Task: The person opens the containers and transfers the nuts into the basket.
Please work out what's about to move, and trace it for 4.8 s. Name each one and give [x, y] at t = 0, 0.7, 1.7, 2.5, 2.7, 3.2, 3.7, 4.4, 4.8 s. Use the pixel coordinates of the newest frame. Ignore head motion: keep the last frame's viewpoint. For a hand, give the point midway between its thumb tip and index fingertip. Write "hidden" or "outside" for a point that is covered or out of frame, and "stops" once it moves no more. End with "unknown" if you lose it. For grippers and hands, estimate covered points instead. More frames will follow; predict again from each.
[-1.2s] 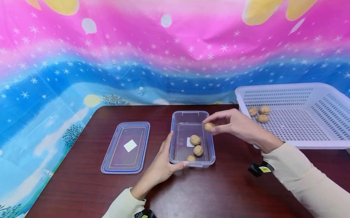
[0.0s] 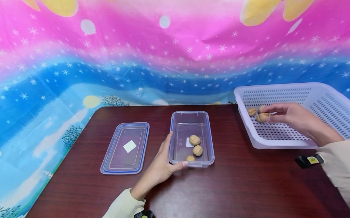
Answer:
walnut: [264, 117] [262, 123] [260, 130] stops
right hand: [264, 116] [262, 123] [260, 131] [268, 124] [272, 118] [255, 115] [240, 118] [215, 127] [202, 131]

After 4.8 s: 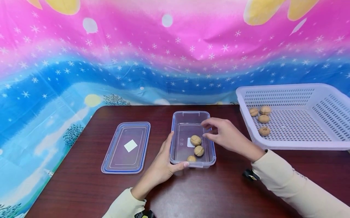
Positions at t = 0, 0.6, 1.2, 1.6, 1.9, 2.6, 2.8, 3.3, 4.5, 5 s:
large walnut: [196, 140] [196, 140] [192, 140] [192, 140] [191, 140] [190, 141] [190, 140] [188, 139] [260, 117] [274, 120]
right hand: [204, 131] [193, 133] [191, 135] [190, 138] [190, 139] [190, 143] [189, 141] [188, 139] [261, 117] [275, 119]

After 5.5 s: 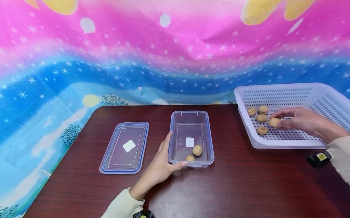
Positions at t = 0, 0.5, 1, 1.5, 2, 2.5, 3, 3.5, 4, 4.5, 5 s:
right hand: [275, 123] [276, 126] [278, 125] [280, 125] [278, 118] [265, 110] [238, 120] [204, 135] [191, 147] [188, 156] [190, 160]

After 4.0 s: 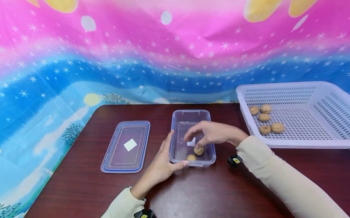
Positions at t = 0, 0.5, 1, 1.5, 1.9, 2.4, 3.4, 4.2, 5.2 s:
walnut: [191, 159] [191, 159] [191, 158] [191, 158] [190, 157] [187, 154] [212, 125] [267, 115] [290, 114]
right hand: [192, 146] [189, 155] [191, 160] [190, 161] [190, 160] [188, 154] [211, 127] [267, 114] [289, 114]

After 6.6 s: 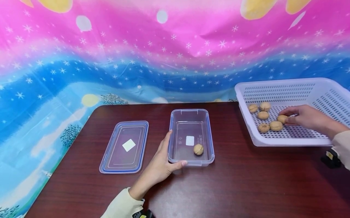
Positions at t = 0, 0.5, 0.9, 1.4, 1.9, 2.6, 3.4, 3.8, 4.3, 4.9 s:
right hand: [285, 118] [285, 119] [290, 115] [295, 106] [267, 105] [228, 119] [203, 139] [197, 147] [198, 153] [198, 154]

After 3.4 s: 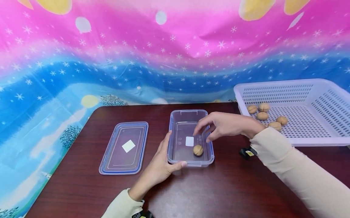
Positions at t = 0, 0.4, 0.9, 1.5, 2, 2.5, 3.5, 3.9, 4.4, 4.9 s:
walnut: [198, 150] [198, 150] [197, 150] [196, 150] [193, 146] [201, 138] [254, 101] [268, 95] [275, 98] [278, 104]
right hand: [203, 140] [196, 148] [198, 154] [198, 154] [195, 149] [201, 141] [255, 101] [269, 95] [275, 97] [277, 105]

